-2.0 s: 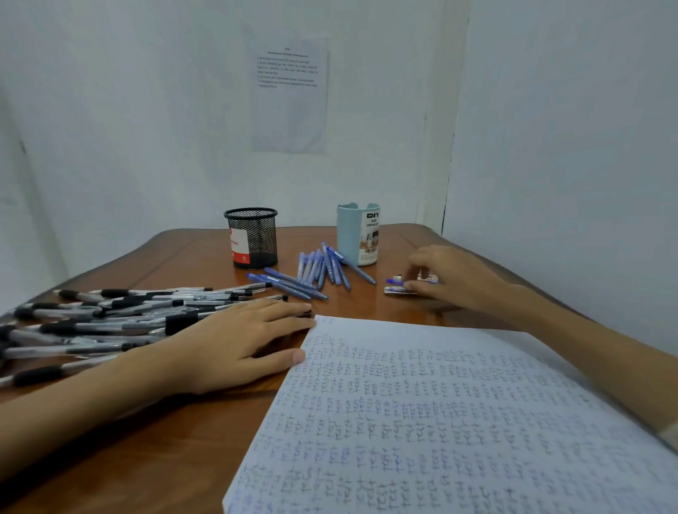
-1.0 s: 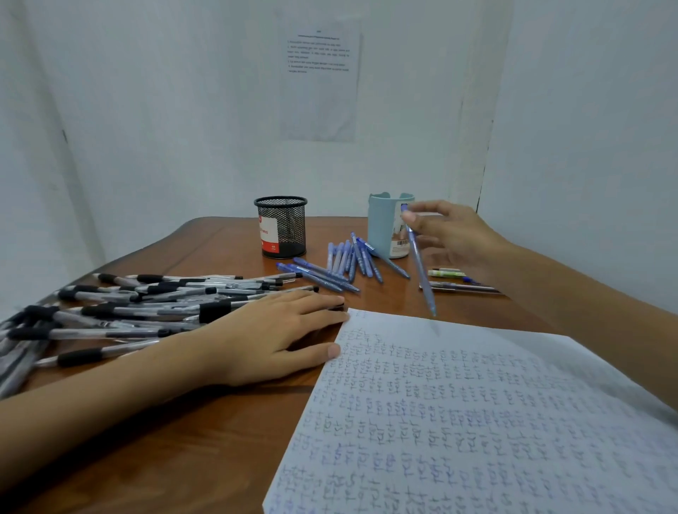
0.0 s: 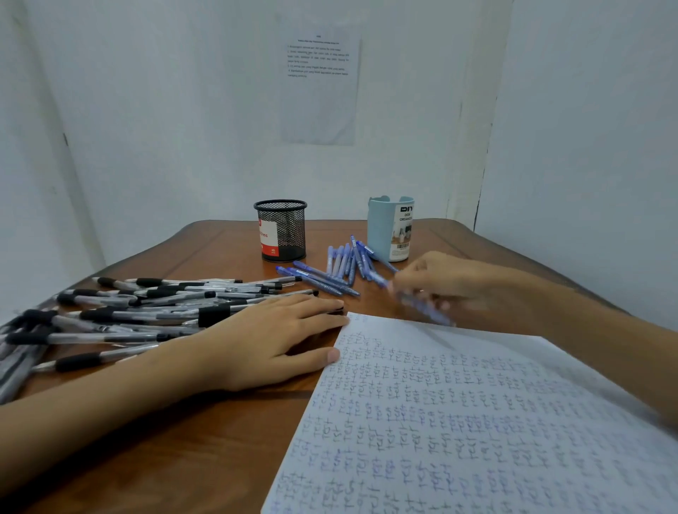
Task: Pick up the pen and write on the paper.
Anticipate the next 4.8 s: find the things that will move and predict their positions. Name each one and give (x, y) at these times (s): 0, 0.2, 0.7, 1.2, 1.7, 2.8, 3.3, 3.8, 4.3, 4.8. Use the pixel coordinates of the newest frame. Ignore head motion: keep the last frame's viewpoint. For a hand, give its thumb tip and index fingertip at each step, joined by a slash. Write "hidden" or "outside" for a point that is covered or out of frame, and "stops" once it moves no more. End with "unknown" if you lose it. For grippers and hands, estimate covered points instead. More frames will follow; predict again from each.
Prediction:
blue retractable pen: (409, 298) (420, 269) (414, 269) (412, 271) (411, 270) (418, 263) (404, 284) (407, 283) (400, 285) (364, 259)
right hand: (384, 290)/(397, 301) (393, 250)/(403, 271) (365, 282)/(391, 296) (370, 288)/(390, 297) (372, 288)/(391, 297) (366, 265)/(391, 281) (377, 254)/(367, 272) (376, 252)/(352, 267) (373, 273)/(363, 280) (349, 249)/(353, 237)

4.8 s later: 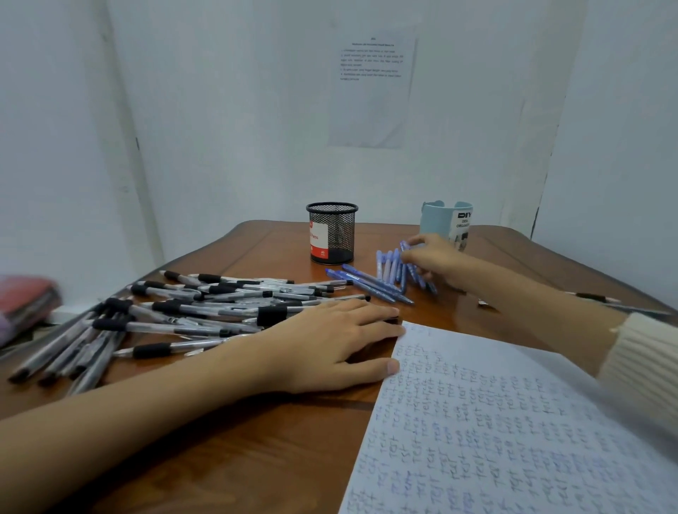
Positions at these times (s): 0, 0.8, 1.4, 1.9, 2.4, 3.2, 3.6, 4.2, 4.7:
blue retractable pen: (420, 266) (436, 272) (436, 272) (436, 272) (436, 272) hidden hidden hidden hidden
white and clear gel pen: (577, 315) (577, 315) (532, 298) (494, 339) (476, 348) (462, 265) (492, 274) (484, 276) (487, 277)
clear pen cap with blue mark: hidden (495, 302) (472, 275) (431, 331) (407, 344) (395, 349) stops
left hand: (402, 361)/(416, 321) (403, 365)/(417, 326) (405, 364)/(422, 326) (401, 363)/(418, 306) (399, 338)/(401, 340) (399, 346)/(406, 341) stops
right hand: (401, 255)/(404, 243) (513, 291)/(503, 292) (486, 290)/(480, 282) (443, 332)/(422, 314) (425, 353)/(417, 338) (431, 261)/(422, 286) (418, 278)/(443, 305) (422, 296)/(448, 314) (420, 292)/(450, 312)

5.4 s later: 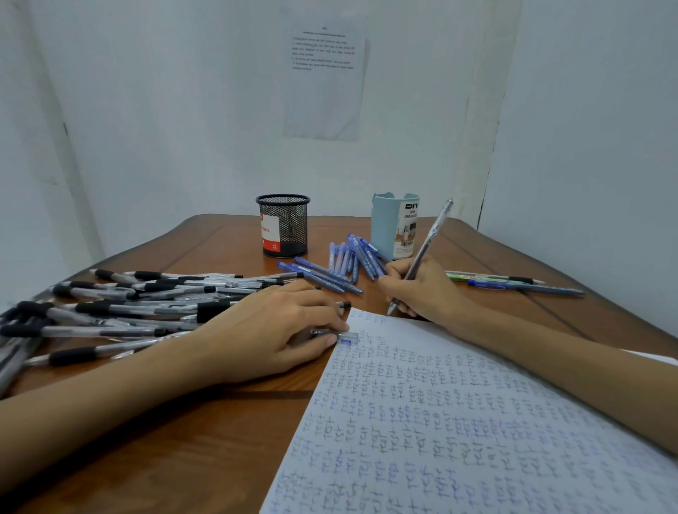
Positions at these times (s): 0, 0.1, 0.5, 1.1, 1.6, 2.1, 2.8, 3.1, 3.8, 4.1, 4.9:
white and clear gel pen: (420, 256) (422, 258) (415, 266) (401, 273) (399, 274) (395, 282) (373, 284) (373, 283) (387, 266) (387, 269) (385, 276)
clear pen cap with blue mark: (340, 337) (339, 337) (335, 313) (331, 295) (331, 298) (337, 308) (322, 294) (323, 299) hidden hidden hidden
blue retractable pen: (311, 278) (311, 278) (311, 278) (311, 278) (311, 278) (311, 278) (311, 278) (311, 278) (311, 278) (311, 278) (331, 264)
blue retractable pen: (328, 276) (328, 276) (328, 276) (328, 276) (328, 276) (328, 276) (328, 276) (328, 276) (328, 276) (328, 276) (344, 264)
left hand: (340, 335)/(356, 329) (340, 335)/(356, 329) (342, 313)/(345, 313) (325, 295)/(334, 295) (326, 297)/(335, 297) (333, 308)/(338, 305) (324, 305)/(324, 286) (333, 309)/(330, 297) (352, 350)/(355, 330) stops
right hand: (377, 282)/(395, 297) (372, 279)/(392, 297) (380, 255)/(364, 272) (373, 271)/(375, 273) (372, 273)/(377, 275) (363, 290)/(374, 289) (372, 286)/(383, 287) (371, 284)/(380, 285) (365, 271)/(369, 257) (331, 259)/(324, 250) (327, 257)/(328, 253)

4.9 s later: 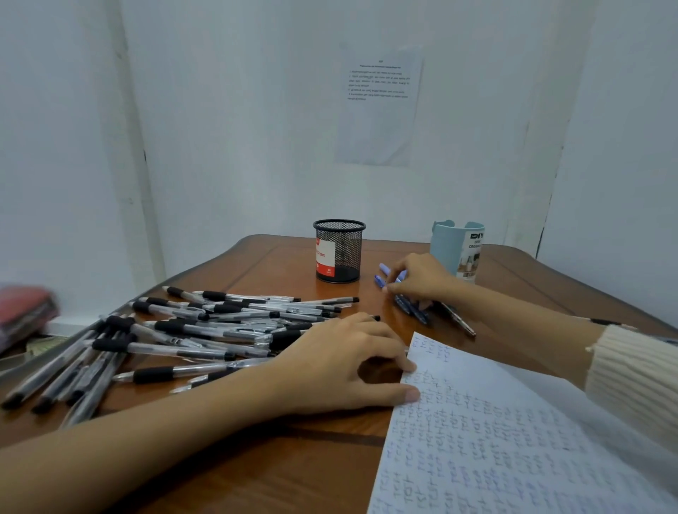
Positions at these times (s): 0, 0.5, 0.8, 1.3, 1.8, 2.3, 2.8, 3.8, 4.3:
blue retractable pen: (639, 340) (639, 340) (657, 347) (633, 327) (616, 316) (594, 380) (585, 316) (557, 323) (556, 322)
left hand: (420, 392)/(418, 370) (426, 396)/(424, 372) (430, 400)/(433, 372) (430, 401)/(436, 372) (428, 403)/(450, 362) (428, 394)/(428, 377) stops
right hand: (384, 285)/(383, 280) (533, 306)/(532, 303) (554, 332)/(566, 324) (541, 310)/(543, 302) (490, 291)/(475, 284) (464, 372)/(426, 320) (476, 284)/(493, 308) (442, 321)/(483, 339) (445, 317)/(484, 336)

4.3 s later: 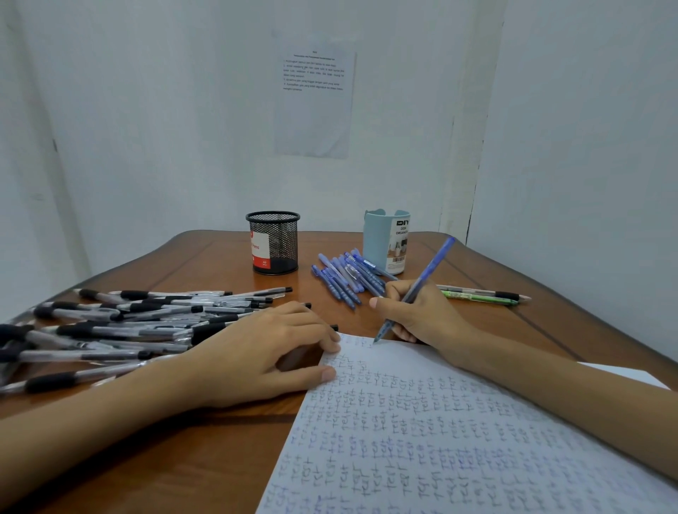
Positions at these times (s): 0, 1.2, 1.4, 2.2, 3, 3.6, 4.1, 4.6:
blue retractable pen: (414, 289) (422, 291) (416, 291) (408, 304) (378, 272) hidden hidden hidden
light green pen: (474, 298) (474, 298) (474, 298) (474, 298) (477, 299) (478, 300) (396, 288) (394, 287)
right hand: (367, 299)/(399, 313) (393, 261)/(381, 275) (397, 263)/(376, 281) (383, 275)/(360, 287) (343, 265)/(354, 255) (467, 302)/(459, 297) (368, 263)/(358, 296) (345, 301)/(386, 314)

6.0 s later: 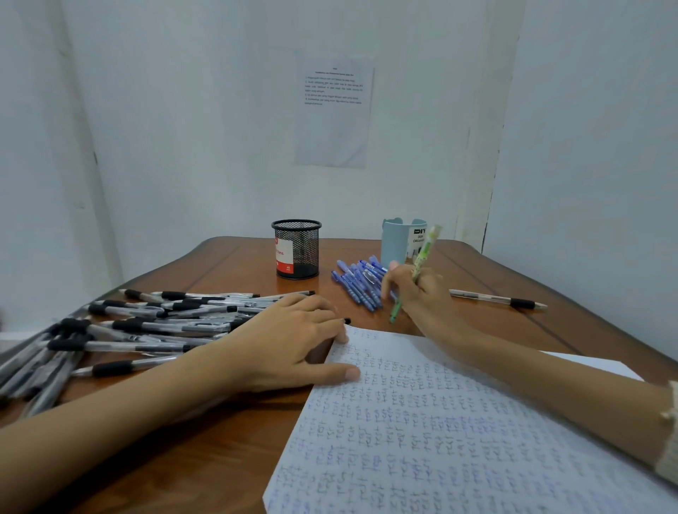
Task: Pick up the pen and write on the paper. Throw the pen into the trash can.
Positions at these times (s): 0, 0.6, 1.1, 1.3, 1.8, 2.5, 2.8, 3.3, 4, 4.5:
light green pen: (415, 273) (329, 298) outside hidden hidden hidden hidden hidden hidden hidden
clear pen with black grip: (495, 299) (495, 299) (495, 299) (495, 299) (495, 299) (495, 299) (495, 299) (495, 299) (496, 310) (431, 263)
left hand: (359, 367)/(359, 335) (274, 325)/(283, 311) outside unknown
right hand: (387, 259)/(382, 297) (303, 296)/(312, 294) outside unknown

